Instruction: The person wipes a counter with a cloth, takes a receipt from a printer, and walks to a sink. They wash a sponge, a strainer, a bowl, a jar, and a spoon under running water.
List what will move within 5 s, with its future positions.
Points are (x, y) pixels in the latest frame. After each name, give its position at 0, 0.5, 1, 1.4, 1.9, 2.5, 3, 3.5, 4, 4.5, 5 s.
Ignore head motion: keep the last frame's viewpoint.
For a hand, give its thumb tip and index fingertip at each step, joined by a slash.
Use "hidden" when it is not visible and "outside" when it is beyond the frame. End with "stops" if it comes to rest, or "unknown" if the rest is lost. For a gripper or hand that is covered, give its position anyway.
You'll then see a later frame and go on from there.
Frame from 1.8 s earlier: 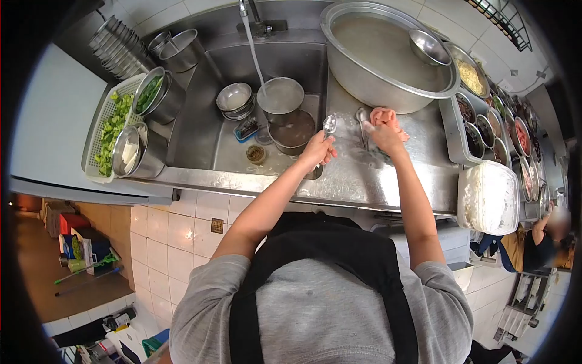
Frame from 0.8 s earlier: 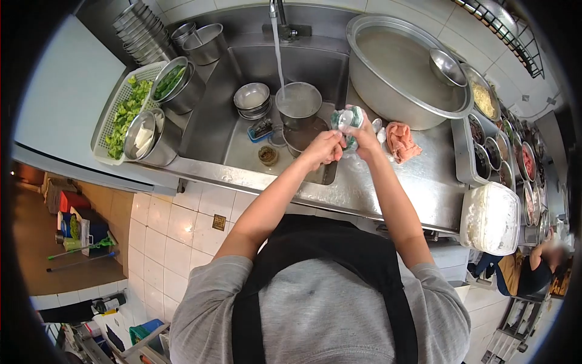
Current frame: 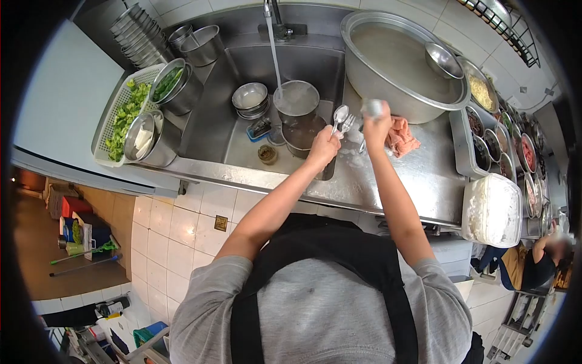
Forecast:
green scouring sponge: (372, 110) (389, 145) (358, 129) (346, 126) (341, 113) (341, 108) (344, 105) (335, 109) (319, 118) (350, 112) (390, 130)
metal spoon and fork bunch: (340, 124) (352, 137) hidden hidden hidden hidden hidden hidden hidden hidden hidden
pair of metal spoons: hidden (369, 143) (354, 140) (342, 135) (343, 120) (330, 117) (329, 114) (326, 119) (318, 130) (343, 126) (354, 144)
left hand: (337, 136)/(339, 139) (353, 149)/(353, 155) (349, 139)/(349, 145) (336, 133)/(337, 141) (340, 127)/(340, 143) (323, 124)/(323, 126) (323, 125)/(325, 128) (320, 124)/(322, 128) (320, 130)/(324, 136) (340, 131)/(345, 145) (328, 136)/(326, 127)
right hand: (358, 115)/(367, 107) (385, 136)/(393, 130) (360, 134)/(365, 122) (352, 127)/(351, 116) (343, 109)/(345, 100) (337, 111)/(338, 99) (340, 109)/(340, 99) (336, 115)/(338, 104) (329, 116)/(328, 108) (348, 111)/(348, 101) (387, 120)/(395, 113)

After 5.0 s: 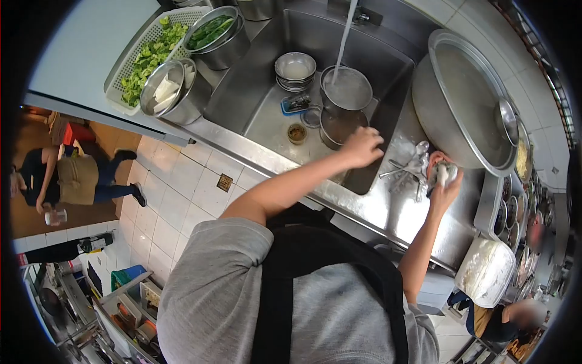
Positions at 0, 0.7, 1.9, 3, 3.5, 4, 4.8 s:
green scouring sponge: (443, 176) (373, 130) (385, 134) (354, 79) (345, 62) (345, 51) (336, 40)
clear glass jar: (297, 102) (300, 102) hidden (341, 66) (338, 59) (337, 62) (327, 41)
left hand: (377, 150)/(378, 139) (292, 102)/(297, 100) (354, 94)/(347, 72) (350, 86)/(351, 47) (340, 75)/(342, 43) (343, 68)/(348, 54) (325, 31)/(329, 34)
right hand: (444, 166)/(453, 162) (371, 124)/(384, 123) (381, 131)/(393, 127) (354, 63)/(361, 66) (351, 61)/(346, 55) (337, 51)/(347, 46) (331, 41)/(340, 41)

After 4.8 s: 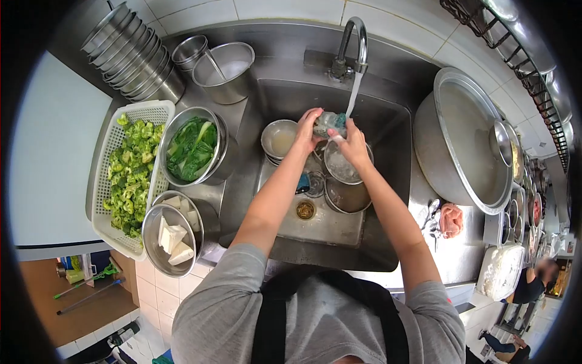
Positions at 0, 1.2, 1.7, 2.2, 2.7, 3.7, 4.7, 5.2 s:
green scouring sponge: (337, 125) (359, 129) (335, 123) (349, 122) (376, 176) (402, 248) (379, 213) (347, 159)
clear glass jar: (326, 125) (328, 132) (336, 141) (335, 121) (343, 123) (420, 191) (432, 201) (432, 201)
small glass jar with amber residue: (305, 209) (305, 209) (305, 209) (305, 209) (305, 209) hidden (310, 206) (350, 128)
left hand: (321, 111)/(323, 110) (315, 117)/(327, 127) (344, 145)/(334, 135) (338, 114)/(340, 118) (351, 127)/(342, 105) (426, 203)/(427, 175) (308, 213)/(313, 195) (357, 130)/(350, 117)
right hand: (334, 129)/(342, 123) (363, 139)/(368, 134) (330, 123)/(335, 113) (347, 120)/(355, 113) (391, 168)/(387, 164) (421, 247)/(408, 231) (400, 203)/(387, 199) (363, 146)/(348, 144)

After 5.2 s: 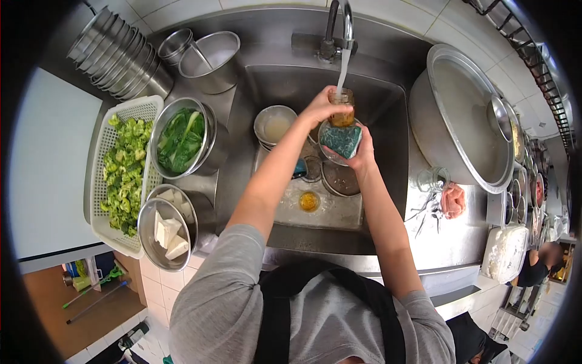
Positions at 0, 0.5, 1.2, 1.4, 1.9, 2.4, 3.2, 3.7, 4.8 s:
green scouring sponge: (341, 139) (379, 185) (236, 50) (212, 61) (213, 50) (382, 90) (365, 131) (342, 124) (348, 112)
small glass jar with amber residue: (342, 107) (346, 144) (323, 122) (311, 135) (326, 131) (363, 124) (361, 137) (338, 132) (334, 111)
left hand: (350, 109)/(341, 96) (342, 149)/(347, 134) (315, 106)/(330, 114) (306, 118)/(316, 126) (341, 141)/(328, 121) (368, 140)/(359, 111) (371, 152)/(363, 119) (350, 144)/(345, 111) (342, 118)/(341, 106)
right hand: (357, 126)/(341, 124) (392, 169)/(381, 165) (237, 44)/(249, 25) (211, 48)/(215, 36) (214, 55)/(209, 45) (376, 87)/(381, 79) (371, 125)/(367, 117) (357, 120)/(338, 110) (347, 99)/(350, 96)

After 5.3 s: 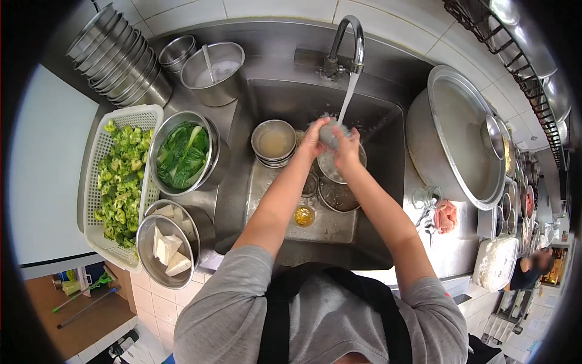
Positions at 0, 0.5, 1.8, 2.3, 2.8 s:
green scouring sponge: (336, 135) (349, 140) (354, 104) (355, 149) (380, 134)
small glass jar with amber residue: (328, 133) (343, 144) (338, 132) (350, 121) (339, 127)
left hand: (330, 117)/(336, 122) (347, 150)/(339, 134) (334, 114)/(339, 115) (360, 129)/(342, 107) (327, 108)/(343, 116)
right hand: (330, 134)/(356, 116) (351, 123)/(353, 122) (348, 109)/(351, 97) (367, 133)/(350, 129) (371, 134)/(386, 119)

